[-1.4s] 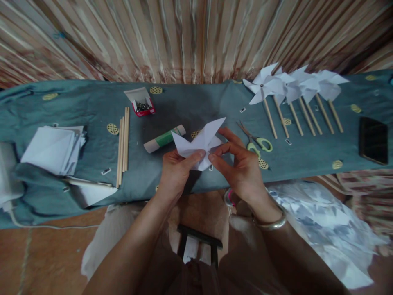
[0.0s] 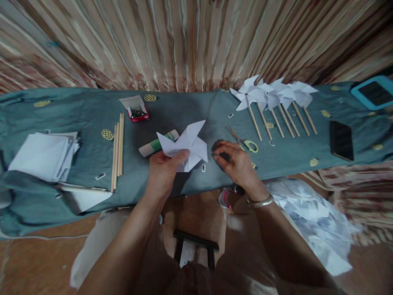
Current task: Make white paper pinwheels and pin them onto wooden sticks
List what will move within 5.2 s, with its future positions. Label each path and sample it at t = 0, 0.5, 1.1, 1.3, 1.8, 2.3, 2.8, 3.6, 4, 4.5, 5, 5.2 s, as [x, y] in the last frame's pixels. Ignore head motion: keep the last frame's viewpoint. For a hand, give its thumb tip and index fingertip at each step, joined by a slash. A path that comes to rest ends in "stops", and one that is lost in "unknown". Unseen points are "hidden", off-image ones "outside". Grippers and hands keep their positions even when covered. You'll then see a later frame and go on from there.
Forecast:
white paper pinwheel: [185, 147] [189, 148] [189, 148] [190, 149] [191, 149] [196, 155] stops
small metal thumbtack: [213, 154] hidden hidden hidden [221, 154] [201, 159] stops
left hand: [190, 151]/[185, 147] [192, 152]/[188, 149] [194, 151]/[189, 148] [194, 151]/[190, 149] [196, 152]/[192, 151] [203, 159]/[198, 159] [202, 159]/[200, 159] stops
right hand: [217, 156]/[213, 155] [213, 158]/[209, 160] [219, 160]/[212, 161] [220, 160]/[216, 161] [223, 156]/[219, 157] [205, 161]/[204, 160] stops

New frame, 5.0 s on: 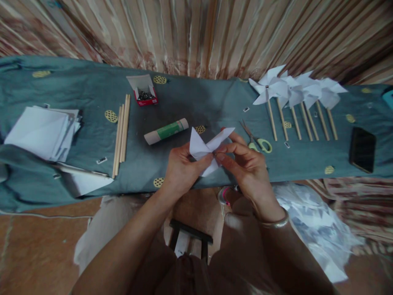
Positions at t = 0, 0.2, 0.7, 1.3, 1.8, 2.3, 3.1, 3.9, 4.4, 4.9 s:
right hand: [217, 156]/[218, 156] [216, 155]/[216, 156] [214, 153]/[214, 154] [217, 153]/[222, 131] [218, 153]/[221, 136] [219, 151]/[221, 134] [218, 151]/[221, 138] [217, 152]/[218, 140] stops

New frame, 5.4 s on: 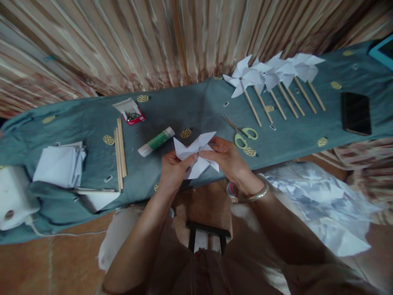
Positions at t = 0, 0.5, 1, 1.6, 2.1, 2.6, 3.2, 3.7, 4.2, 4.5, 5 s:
white paper pinwheel: [196, 154] [193, 154] [199, 144] [205, 139] [208, 138] [208, 137] [208, 151] [209, 170] [201, 177] [205, 173] [207, 169]
wooden stick: [123, 147] [123, 147] [123, 147] [123, 147] [121, 148] [116, 147] [169, 170] [196, 171] [197, 177] [197, 178] [198, 180]
small metal thumbtack: [198, 153] [200, 149] [201, 144] [207, 139] [209, 137] [209, 136] [210, 150] hidden hidden hidden hidden
left hand: [200, 155]/[195, 151] [196, 155]/[192, 151] [153, 141]/[161, 141] [124, 146]/[119, 142] [121, 141]/[120, 141] [118, 141]/[118, 139] [177, 164]/[177, 160] [196, 175]/[199, 182] [198, 181]/[201, 184] [196, 177]/[200, 185] [196, 177]/[200, 186]
right hand: [198, 153]/[199, 142] [195, 155]/[196, 144] [201, 144]/[203, 137] [208, 139]/[209, 132] [210, 138]/[211, 131] [210, 136]/[211, 130] [211, 151]/[211, 138] [216, 174]/[216, 150] [209, 179]/[207, 156] [216, 176]/[215, 154] [219, 171]/[216, 149]

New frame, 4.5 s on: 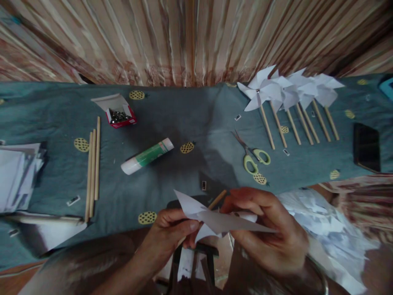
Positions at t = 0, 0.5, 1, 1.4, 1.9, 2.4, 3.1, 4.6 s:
white paper pinwheel: [215, 221] [220, 218] [224, 219] [222, 211] [212, 189] [210, 172] [205, 168] [186, 157]
wooden stick: [200, 220] [201, 222] [201, 226] [201, 224] [183, 241] [170, 190] hidden hidden
small metal thumbtack: hidden hidden hidden hidden [213, 187] [211, 170] [205, 169] hidden
left hand: [200, 222]/[202, 227] [200, 221]/[202, 227] [201, 221]/[202, 230] [204, 223]/[201, 228] [203, 220]/[200, 210] [181, 173]/[181, 158] [207, 172]/[202, 166] [189, 158]/[188, 158]
right hand: [228, 224]/[232, 197] [233, 218]/[237, 193] [237, 219]/[241, 196] [231, 210]/[237, 188] [215, 188]/[217, 175] [212, 172]/[215, 162] [207, 171]/[210, 158] [213, 177]/[209, 166]

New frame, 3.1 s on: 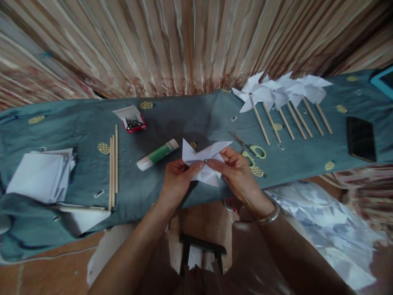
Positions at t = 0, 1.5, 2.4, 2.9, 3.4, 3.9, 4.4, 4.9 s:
white paper pinwheel: [206, 161] [190, 152] [196, 156] [198, 157] [198, 156] [172, 142] [169, 146] [170, 152]
small metal thumbtack: [206, 161] hidden [204, 162] [205, 162] [204, 162] [210, 160] [180, 189] [187, 185]
left hand: [207, 163]/[203, 160] [192, 153]/[191, 153] [198, 157]/[196, 157] [199, 158]/[197, 158] [199, 158]/[197, 159] [175, 144]/[171, 145] [171, 149]/[169, 151] [172, 153]/[169, 155]
right hand: [207, 162]/[210, 153] [212, 167]/[208, 157] [206, 167]/[205, 170] [207, 165]/[206, 169] [206, 166]/[205, 170] [213, 164]/[209, 163] [180, 191]/[179, 190] [190, 186]/[187, 188]

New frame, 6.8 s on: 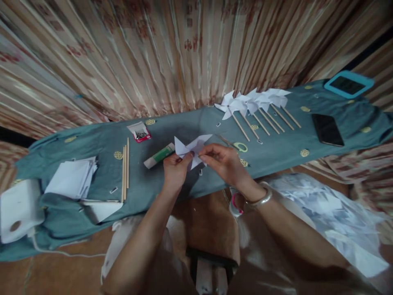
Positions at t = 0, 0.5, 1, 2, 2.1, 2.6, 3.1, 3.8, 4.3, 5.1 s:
white paper pinwheel: [193, 151] [192, 152] [200, 152] [200, 153] [201, 153] [201, 153] [200, 154] [197, 157] [199, 160] [201, 161]
small metal thumbtack: [198, 155] [198, 154] [203, 153] [204, 155] [204, 155] [204, 155] [204, 156] [200, 159] [199, 159] [202, 162]
left hand: [194, 153]/[194, 154] [198, 154]/[196, 152] [203, 155]/[200, 154] [201, 156]/[201, 154] [202, 156]/[201, 155] [202, 156]/[201, 156] [202, 157]/[201, 157] [201, 159]/[198, 158] [202, 160]/[199, 161] [204, 162]/[200, 163]

